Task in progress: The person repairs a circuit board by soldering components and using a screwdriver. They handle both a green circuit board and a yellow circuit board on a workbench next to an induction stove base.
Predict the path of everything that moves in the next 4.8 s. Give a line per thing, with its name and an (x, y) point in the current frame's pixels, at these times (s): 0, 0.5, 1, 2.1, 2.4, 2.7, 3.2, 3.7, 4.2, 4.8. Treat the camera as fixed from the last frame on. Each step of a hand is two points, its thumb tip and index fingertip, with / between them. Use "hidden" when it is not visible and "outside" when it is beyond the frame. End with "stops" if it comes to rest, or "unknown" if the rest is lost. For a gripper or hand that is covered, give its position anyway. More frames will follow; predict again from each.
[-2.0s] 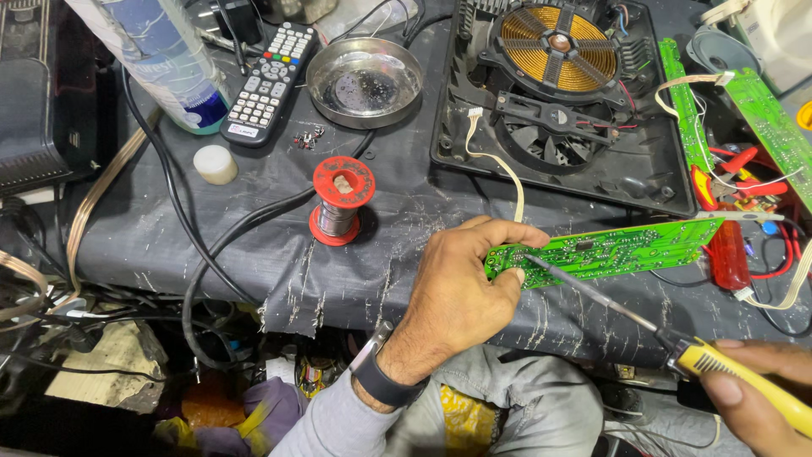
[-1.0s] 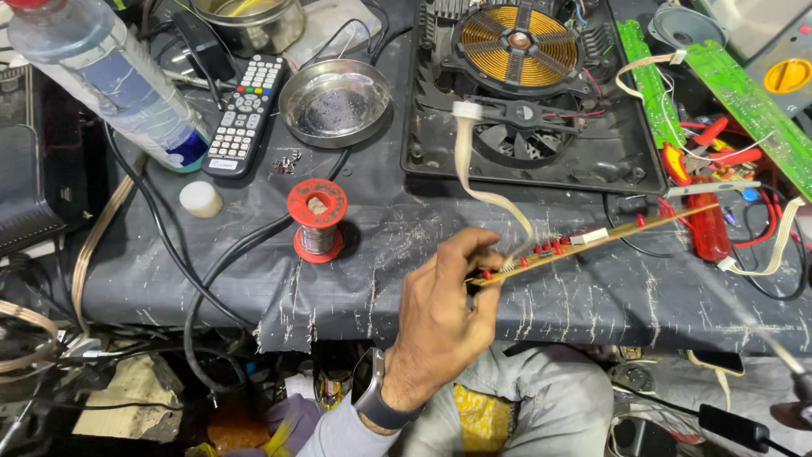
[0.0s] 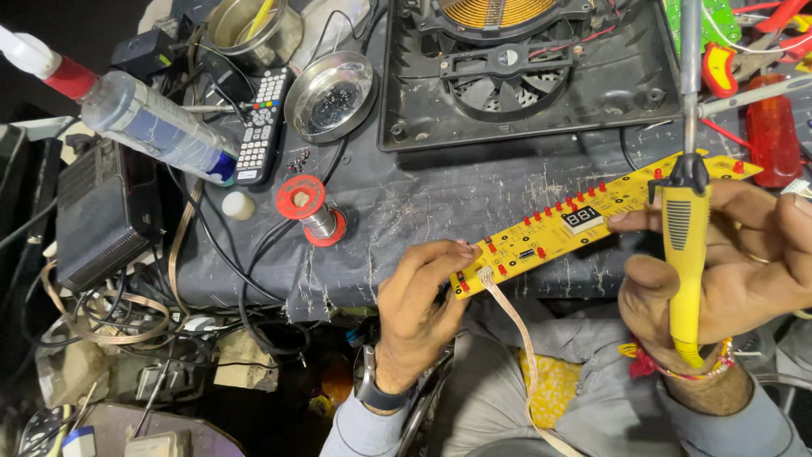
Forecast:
green and yellow circuit board with ribbon cable: (596, 216) (603, 224) (601, 226) (603, 231) (583, 235) (562, 233) (544, 205) (542, 201) (535, 199) (527, 198)
yellow-handled soldering iron: (686, 190) (670, 195) (675, 194) (672, 192) (644, 157) (600, 93) (635, 27) (678, 287) (656, 287) (654, 290)
left hand: (469, 276)/(464, 256) (469, 285)/(479, 268) (481, 296)/(484, 272) (477, 297)/(489, 286) (472, 296)/(480, 280) (482, 295)/(474, 274) (464, 258)/(461, 228) (460, 241)/(451, 220) (456, 237)/(448, 223) (453, 238)/(447, 222)
right hand: (639, 260)/(773, 225) (639, 259)/(732, 209) (650, 262)/(678, 207) (640, 262)/(694, 213) (618, 225)/(722, 170) (557, 172)/(676, 97) (614, 101)/(700, 36) (712, 307)/(717, 284) (684, 312)/(687, 279) (671, 312)/(678, 279)

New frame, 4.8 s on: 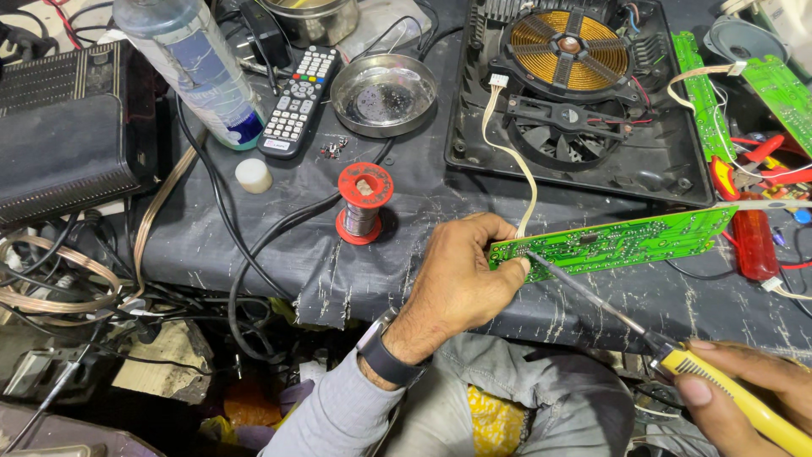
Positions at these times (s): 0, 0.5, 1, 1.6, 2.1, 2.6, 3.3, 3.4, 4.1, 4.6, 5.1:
yellow-handled soldering iron: (670, 357) (673, 348) (677, 337) (680, 337) (712, 354) (677, 353) (676, 350) (677, 351) (685, 356) (724, 362) (692, 358)
right hand: (686, 379)/(692, 351) (689, 370)/(700, 340) (694, 358)/(704, 332) (702, 358)/(707, 334) (745, 380)/(740, 355) (701, 374)/(711, 354) (703, 373)/(705, 346) (709, 374)/(710, 349) (701, 380)/(708, 349) (758, 386)/(752, 357) (721, 387)/(721, 360)

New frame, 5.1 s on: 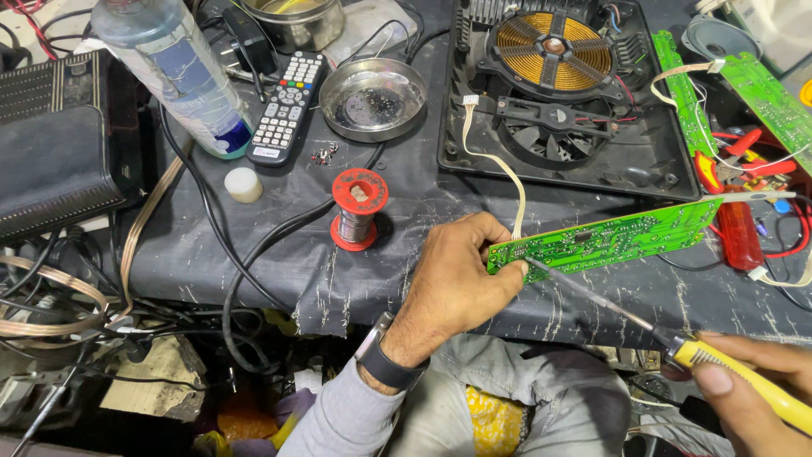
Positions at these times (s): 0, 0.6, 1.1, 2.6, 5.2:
green and yellow circuit board with ribbon cable: (606, 242) (604, 240) (603, 241) (610, 241) (593, 252)
yellow-handled soldering iron: (680, 349) (672, 345) (669, 348) (665, 340) (742, 275)
right hand: (709, 376)/(707, 349) (699, 364)/(697, 342) (689, 366)/(699, 345) (690, 357)/(692, 337) (783, 367)/(772, 359)

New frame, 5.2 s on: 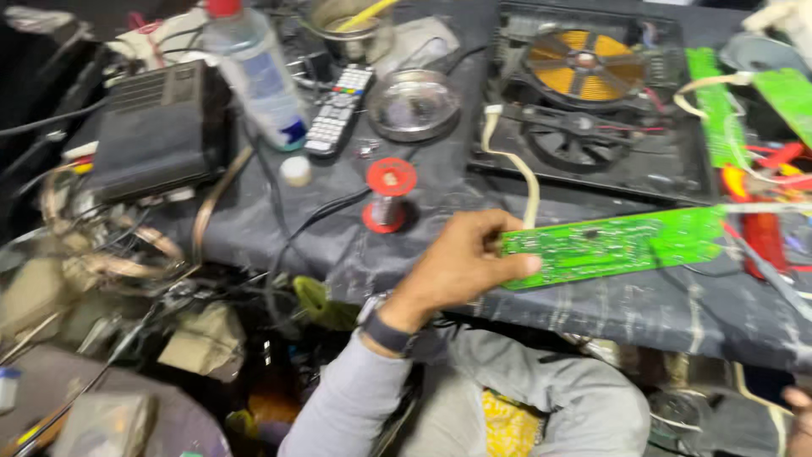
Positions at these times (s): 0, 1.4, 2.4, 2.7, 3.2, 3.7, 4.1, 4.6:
green and yellow circuit board with ribbon cable: (612, 248) (594, 246) stops
yellow-handled soldering iron: (793, 294) (779, 281) (682, 195) (661, 204) (658, 231) (722, 275) (688, 264) (687, 263)
red spool of solder wire: (388, 196) (405, 193) (509, 294) (500, 308) (468, 309) (477, 269) (490, 253) (495, 252)
left hand: (531, 267)/(528, 248) (413, 216)/(392, 169) (517, 323)/(524, 276) (517, 339)/(513, 295) (508, 279)/(476, 248) (490, 245)/(470, 216) (489, 238)/(483, 210) (492, 237)/(487, 209)
right hand: outside outside/(795, 312) (582, 271)/(701, 207) (575, 282)/(672, 223) (617, 298)/(680, 253) (769, 284)/(726, 294) (723, 264)/(707, 267) (718, 263)/(703, 267)

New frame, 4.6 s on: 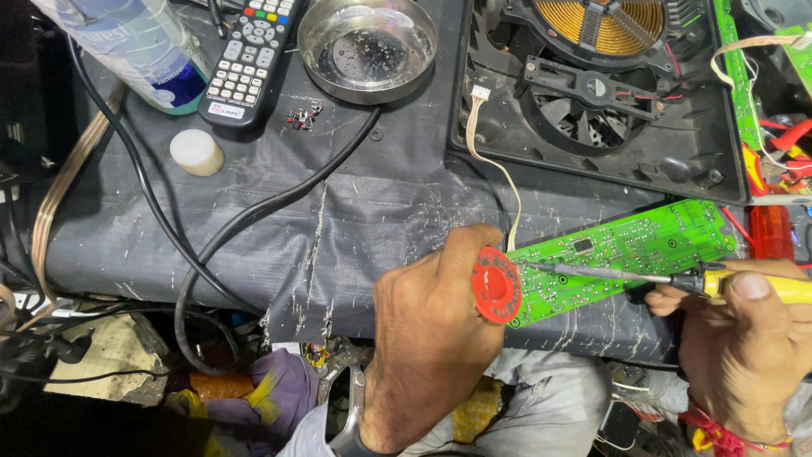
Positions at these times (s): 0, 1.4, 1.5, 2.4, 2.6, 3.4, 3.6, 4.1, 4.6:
green and yellow circuit board with ribbon cable: (608, 260) (608, 260) (608, 260) (622, 286) (624, 290) (617, 284) stops
yellow-handled soldering iron: (704, 282) (717, 296) (732, 296) (786, 360) (790, 369) (731, 329) (726, 327) (725, 328) (727, 335)
red spool of solder wire: (491, 287) (471, 298) (469, 289) (464, 292) (472, 287) (494, 286) (495, 287) (511, 294) (509, 291)
left hand: (493, 274)/(491, 238) (494, 277)/(471, 240) (501, 277)/(471, 241) (520, 306)/(495, 266) (519, 298)/(490, 259) (520, 295)/(506, 256) (519, 297)/(507, 257) (525, 306)/(517, 257) (524, 301)/(517, 261)
right hand: (747, 291)/(722, 288) (760, 310)/(709, 307) (780, 317)/(733, 307) outside outside (804, 345)/(745, 340) (801, 344)/(739, 342) (796, 343)/(740, 340) (791, 348)/(758, 343)

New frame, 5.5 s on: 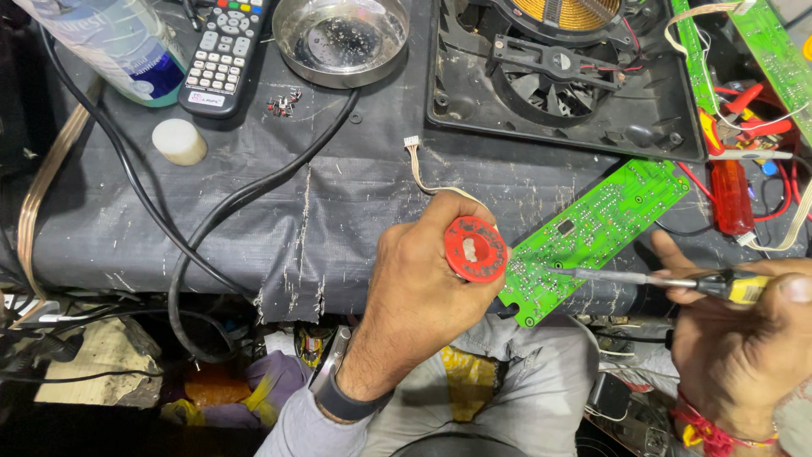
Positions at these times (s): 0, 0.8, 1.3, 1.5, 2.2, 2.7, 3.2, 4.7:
yellow-handled soldering iron: (730, 286) (689, 280) (688, 283) (694, 281) (691, 281) (686, 283) (709, 275) (743, 272)
red spool of solder wire: (475, 250) (486, 253) (490, 255) (483, 251) (486, 250) (487, 251) (480, 248) (423, 240)
left hand: (502, 255)/(485, 226) (506, 264)/(492, 226) (506, 268)/(493, 226) (504, 260)/(488, 225) (504, 262)/(490, 225) (503, 266)/(491, 224) (504, 258)/(486, 223) (475, 233)/(434, 193)
right hand: (790, 298)/(738, 298) (750, 284)/(710, 292) (746, 286)/(713, 294) (760, 286)/(720, 293) (752, 284)/(715, 294) (742, 287)/(714, 293) (765, 280)/(727, 287) (790, 287)/(743, 294)

